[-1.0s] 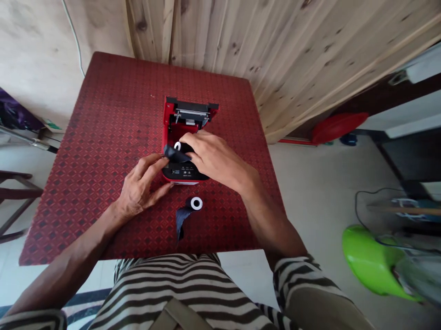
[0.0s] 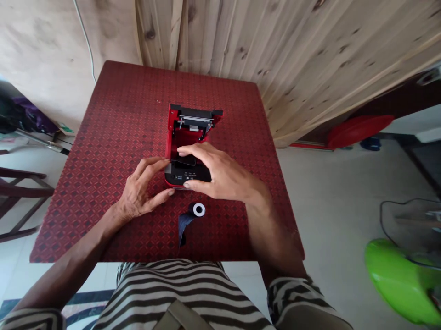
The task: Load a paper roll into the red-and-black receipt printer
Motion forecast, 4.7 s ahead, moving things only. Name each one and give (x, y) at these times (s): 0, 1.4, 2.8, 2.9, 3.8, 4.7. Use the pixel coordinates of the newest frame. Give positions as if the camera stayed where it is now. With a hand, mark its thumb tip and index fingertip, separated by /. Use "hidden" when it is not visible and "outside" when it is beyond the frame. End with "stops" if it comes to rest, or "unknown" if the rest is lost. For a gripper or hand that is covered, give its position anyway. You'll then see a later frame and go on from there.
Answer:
left hand: (173, 190)/(170, 163) (183, 196)/(189, 156) (170, 188)/(171, 166) (171, 188)/(171, 166) (174, 188)/(174, 162) (174, 188)/(173, 162)
right hand: (188, 176)/(175, 156) (193, 172)/(184, 171) (207, 181)/(201, 175) (207, 181)/(202, 175) (181, 145)/(178, 151) (235, 159)/(239, 151)

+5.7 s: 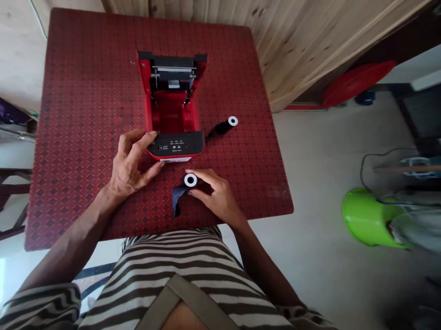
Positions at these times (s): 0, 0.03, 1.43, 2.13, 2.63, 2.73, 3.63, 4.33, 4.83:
red-and-black receipt printer: (174, 114) (174, 114) (175, 114) (171, 114) (173, 117) (173, 119) (174, 120) (174, 125) (174, 125)
black paper roll with white core: (189, 182) (189, 182) (171, 129) (170, 122) stops
left hand: (165, 166)/(156, 133) (164, 166)/(155, 133) (164, 167)/(153, 133) (159, 61)/(150, 27) (161, 84)/(165, 69) (159, 96)/(167, 79) (160, 145)/(173, 125) (158, 161)/(154, 138) (159, 162)/(153, 138)
right hand: (190, 189)/(187, 174) (189, 187)/(184, 175) (181, 136)/(160, 121) (171, 132)/(168, 139) (181, 133)/(179, 143) (178, 135)/(176, 145) (173, 144)/(172, 143) (190, 163)/(193, 137) (182, 160)/(192, 136)

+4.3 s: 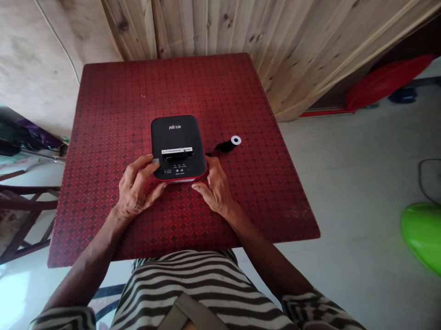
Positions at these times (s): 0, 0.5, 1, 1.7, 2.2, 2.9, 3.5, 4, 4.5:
red-and-black receipt printer: (178, 149) (178, 149) (178, 149) (175, 142) stops
black paper roll with white core: (232, 143) (232, 143) (232, 143) (232, 143) (232, 143) (232, 143) (232, 143) (281, 152) (173, 145)
black paper roll with white core: (174, 147) (174, 147) (174, 147) (174, 147) (176, 146) (222, 188) (209, 195) stops
right hand: (194, 185)/(197, 158) (187, 180)/(196, 158) (187, 181)/(196, 157) (184, 141)/(177, 145) (176, 147)/(173, 147) (221, 196)/(220, 181) (240, 157)/(245, 144) (260, 166)/(266, 140) (180, 146)/(173, 145)

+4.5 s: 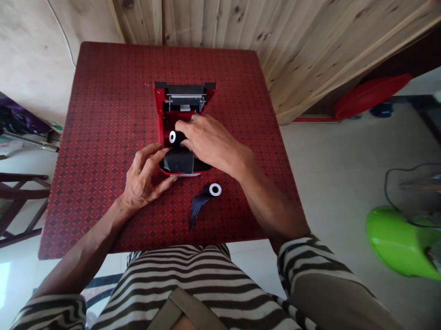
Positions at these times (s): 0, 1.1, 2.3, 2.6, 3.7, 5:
red-and-black receipt printer: (184, 133) (185, 132) (186, 136) (186, 139) (184, 143) (183, 143)
left hand: (175, 177)/(168, 151) (175, 178)/(165, 148) (182, 126)/(186, 118) (183, 175)/(184, 143) (173, 177)/(164, 153) (171, 179)/(162, 158)
right hand: (184, 140)/(177, 138) (179, 136)/(177, 142) (198, 163)/(187, 165) (198, 165)/(187, 164) (212, 146)/(207, 162) (211, 147)/(201, 158)

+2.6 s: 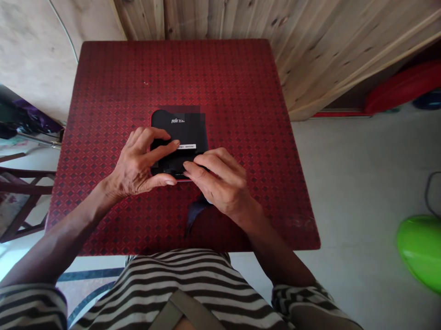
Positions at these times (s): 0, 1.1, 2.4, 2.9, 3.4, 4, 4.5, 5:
black paper roll with white core: hidden hidden hidden (176, 146) (172, 143) (238, 127) (233, 137) (233, 137)
left hand: (174, 184)/(179, 148) (168, 182)/(157, 159) (165, 185)/(155, 163) (167, 183)/(157, 160) stops
right hand: (192, 172)/(181, 171) (209, 151)/(206, 166) (208, 151)/(200, 162) (213, 140)/(205, 139) (178, 140)/(173, 146) (231, 135)/(237, 123) (229, 142)/(234, 132) (210, 205)/(208, 187)

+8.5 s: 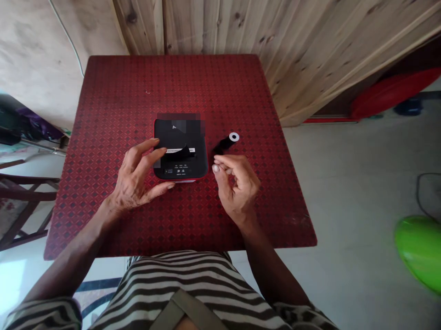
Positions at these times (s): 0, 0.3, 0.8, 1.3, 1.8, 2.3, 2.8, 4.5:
black paper roll with white core: (230, 140) (230, 140) (230, 140) (230, 140) (230, 140) (230, 140) (230, 140) (232, 191)
black paper roll with white core: (176, 147) (176, 147) (176, 147) (176, 147) (176, 147) (178, 144) (192, 139) (190, 211)
left hand: (173, 186)/(167, 152) (166, 183)/(160, 161) (166, 183)/(160, 161) (169, 183)/(161, 164) (169, 183)/(159, 162) (170, 184)/(161, 159) stops
right hand: (215, 169)/(212, 163) (204, 179)/(199, 169) (194, 180)/(198, 166) (194, 180)/(197, 167) (193, 147)/(186, 149) (179, 145)/(174, 148) (193, 151)/(191, 134) (228, 199)/(225, 176)

